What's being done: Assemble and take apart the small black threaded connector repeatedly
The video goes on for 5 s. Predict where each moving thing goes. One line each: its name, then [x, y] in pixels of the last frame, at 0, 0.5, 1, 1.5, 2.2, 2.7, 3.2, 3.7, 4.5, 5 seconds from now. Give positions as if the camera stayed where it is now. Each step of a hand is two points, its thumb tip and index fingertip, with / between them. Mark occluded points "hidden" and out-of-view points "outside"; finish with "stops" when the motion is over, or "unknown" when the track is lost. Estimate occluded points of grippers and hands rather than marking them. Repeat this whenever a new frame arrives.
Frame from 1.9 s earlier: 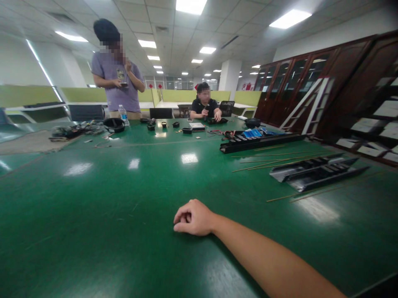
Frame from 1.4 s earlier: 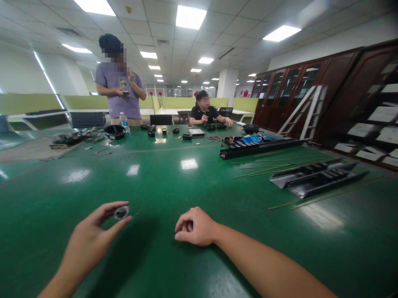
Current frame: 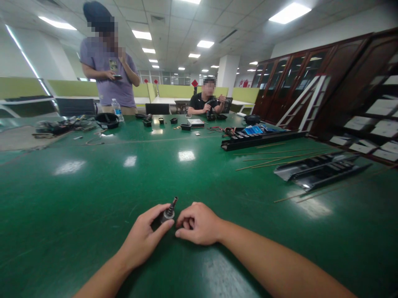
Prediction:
right hand: [176, 237]/[178, 232] [178, 225]/[176, 212] [180, 225]/[175, 212] [180, 223]/[176, 214] [180, 223]/[178, 219] [180, 223]/[179, 220] [180, 223]/[180, 219] [180, 224]/[181, 220] [181, 221]/[183, 217] [182, 218]/[184, 215]

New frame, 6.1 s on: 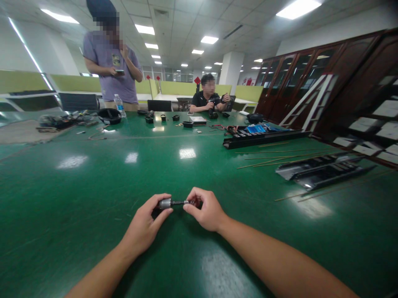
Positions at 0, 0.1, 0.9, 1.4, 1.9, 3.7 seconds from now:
black and silver cylindrical connector: [166, 203] [166, 203] [161, 200] [152, 196] [148, 194] hidden
left hand: [171, 209]/[171, 198] [171, 209]/[171, 198] [167, 203]/[165, 194] [161, 199]/[153, 193] [149, 191]/[144, 200] [136, 246]/[145, 221]
right hand: [186, 206]/[189, 206] [186, 207]/[189, 206] [186, 205]/[190, 206] [182, 215]/[185, 214] [180, 218]/[184, 216] [178, 224]/[182, 220]

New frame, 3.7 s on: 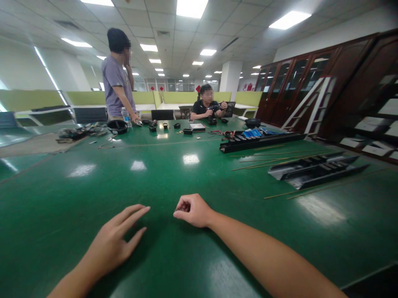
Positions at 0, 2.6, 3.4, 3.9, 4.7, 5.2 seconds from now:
right hand: [174, 215]/[178, 213] [172, 224]/[173, 217] [180, 216]/[175, 205] [179, 217]/[175, 206] [178, 213]/[174, 207] [179, 213]/[175, 205]

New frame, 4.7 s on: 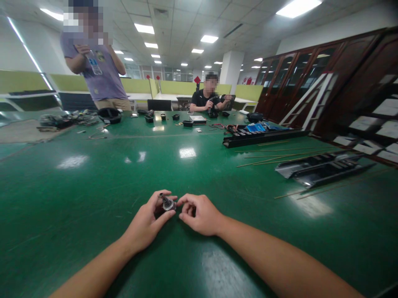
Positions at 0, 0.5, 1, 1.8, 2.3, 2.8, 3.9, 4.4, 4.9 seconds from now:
black and silver cylindrical connector: [168, 204] [169, 209] stops
left hand: [174, 211]/[171, 194] [174, 215]/[173, 200] [172, 214]/[174, 202] [175, 216]/[174, 204] [175, 216]/[176, 202] [175, 217]/[174, 207] [174, 218]/[173, 209] [174, 217]/[172, 208] [173, 214]/[171, 205]

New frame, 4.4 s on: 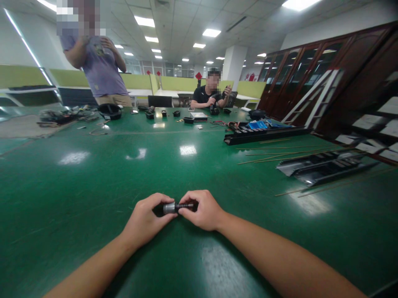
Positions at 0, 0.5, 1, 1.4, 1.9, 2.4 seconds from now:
black and silver cylindrical connector: [170, 208] [169, 206] [168, 204] [167, 204] [163, 201] [158, 189]
left hand: [174, 214]/[172, 204] [173, 210]/[172, 202] [172, 209]/[170, 201] [171, 208]/[169, 200] [167, 205]/[166, 196] [164, 193]/[160, 185]
right hand: [181, 212]/[180, 208] [180, 211]/[180, 207] [181, 208]/[182, 207] [183, 207]/[184, 205] [184, 202]/[185, 202] [189, 191]/[191, 197]

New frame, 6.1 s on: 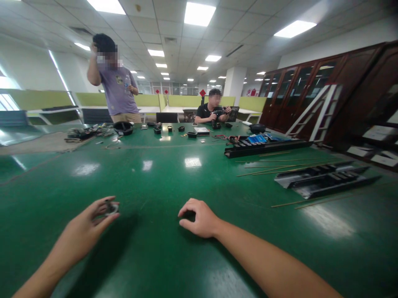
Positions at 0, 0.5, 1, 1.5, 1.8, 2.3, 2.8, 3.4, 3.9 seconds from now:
right hand: [182, 223]/[180, 218] [189, 212]/[181, 205] [189, 216]/[179, 208] [188, 216]/[179, 206] [189, 215]/[179, 203] [185, 215]/[181, 206] [181, 214]/[178, 209] [181, 215]/[179, 212] [181, 216]/[180, 214]

